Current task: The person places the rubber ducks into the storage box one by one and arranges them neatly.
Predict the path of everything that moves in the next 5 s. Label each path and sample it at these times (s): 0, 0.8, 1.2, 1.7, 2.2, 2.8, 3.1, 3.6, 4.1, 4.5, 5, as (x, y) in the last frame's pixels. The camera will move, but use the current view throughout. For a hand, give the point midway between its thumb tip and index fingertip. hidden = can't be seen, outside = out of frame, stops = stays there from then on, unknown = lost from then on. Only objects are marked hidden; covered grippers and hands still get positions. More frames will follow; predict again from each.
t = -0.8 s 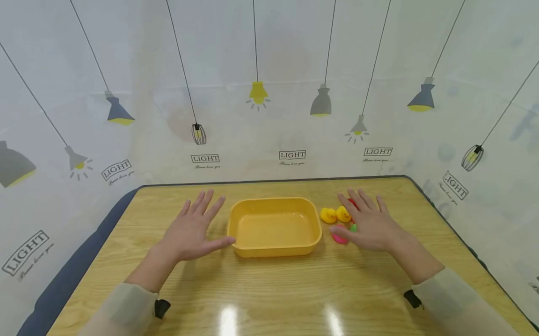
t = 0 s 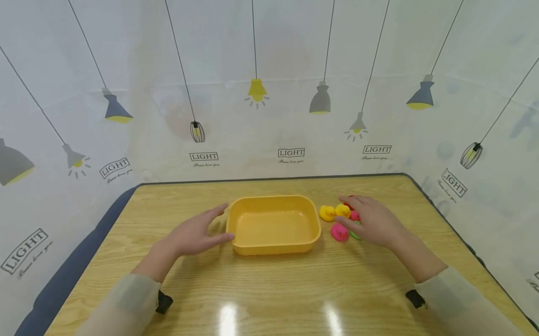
green rubber duck: hidden hidden (376, 223) (376, 223) (376, 223) (375, 223) (375, 223) (374, 214) (338, 206) (305, 205) (276, 208)
right hand: (335, 207) (341, 211) (352, 208) (371, 203) (375, 220) (371, 221) (372, 221) (370, 213) (337, 207) (307, 206) (278, 207)

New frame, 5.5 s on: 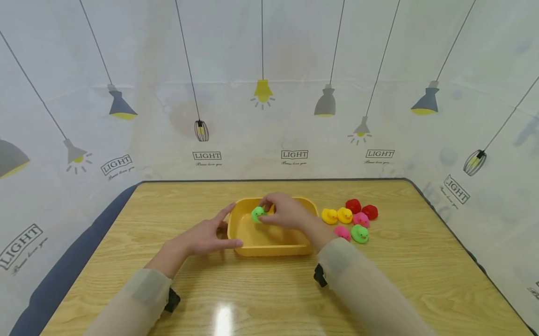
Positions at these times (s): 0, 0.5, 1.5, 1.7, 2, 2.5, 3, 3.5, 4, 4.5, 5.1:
green rubber duck: (259, 215) (250, 222) stops
right hand: (260, 212) (251, 218) (251, 219) (251, 219) (251, 219) (252, 218) (266, 208) (308, 208) (346, 217) (362, 230) (358, 233)

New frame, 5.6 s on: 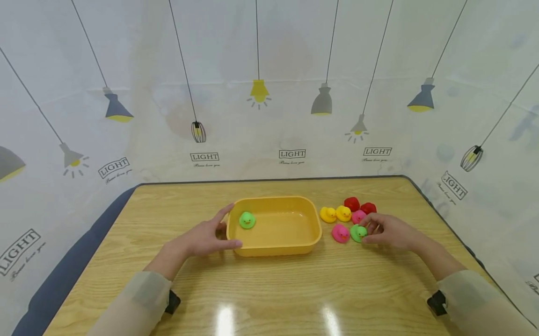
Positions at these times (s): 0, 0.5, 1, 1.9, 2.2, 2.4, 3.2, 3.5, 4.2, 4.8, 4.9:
green rubber duck: (359, 233) (359, 232) (349, 222) (306, 211) (293, 211) (285, 211) (264, 217) stops
right hand: (357, 232) (358, 231) (348, 221) (308, 212) (295, 212) (287, 210) (266, 215) stops

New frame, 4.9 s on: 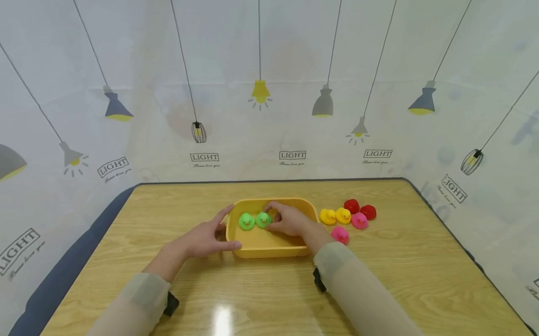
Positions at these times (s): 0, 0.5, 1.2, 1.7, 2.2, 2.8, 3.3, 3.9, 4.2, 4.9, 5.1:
pink rubber duck: (340, 235) (340, 235) (340, 235) (340, 235) (340, 235) (340, 235) (340, 236) (340, 237) (340, 236) (318, 211) (305, 211)
right hand: (265, 218) (265, 218) (268, 217) (288, 210) (327, 223) (346, 233) (340, 234) (339, 236) (340, 233) (319, 212) (307, 212)

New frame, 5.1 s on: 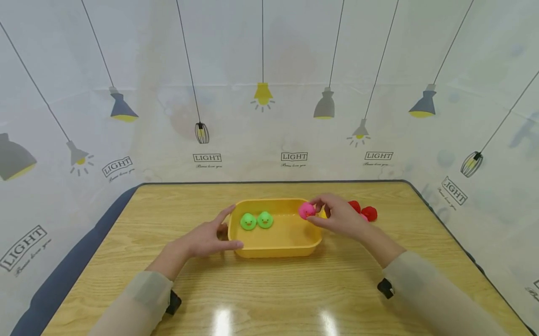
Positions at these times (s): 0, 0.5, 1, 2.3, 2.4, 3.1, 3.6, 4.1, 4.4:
pink rubber duck: (307, 211) (284, 212) (281, 213) (281, 219) stops
right hand: (308, 212) (285, 212) (281, 212) (282, 218) (282, 218) (282, 218) (282, 218) (289, 208) (311, 209)

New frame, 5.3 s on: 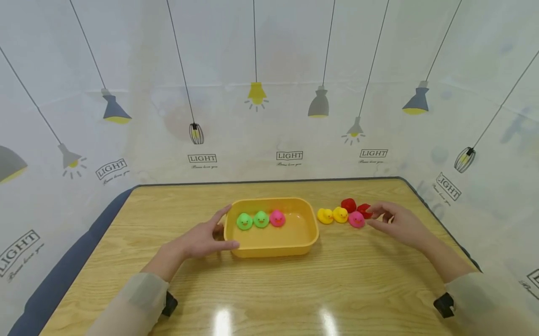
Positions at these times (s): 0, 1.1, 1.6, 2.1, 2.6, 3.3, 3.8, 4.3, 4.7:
red rubber duck: (364, 210) (365, 211) (367, 209) (367, 209) (365, 199) (322, 199) (298, 207) (292, 213) (293, 217)
right hand: (363, 216) (361, 206) (365, 205) (366, 206) (363, 199) (323, 199) (300, 207) (293, 211) (294, 214)

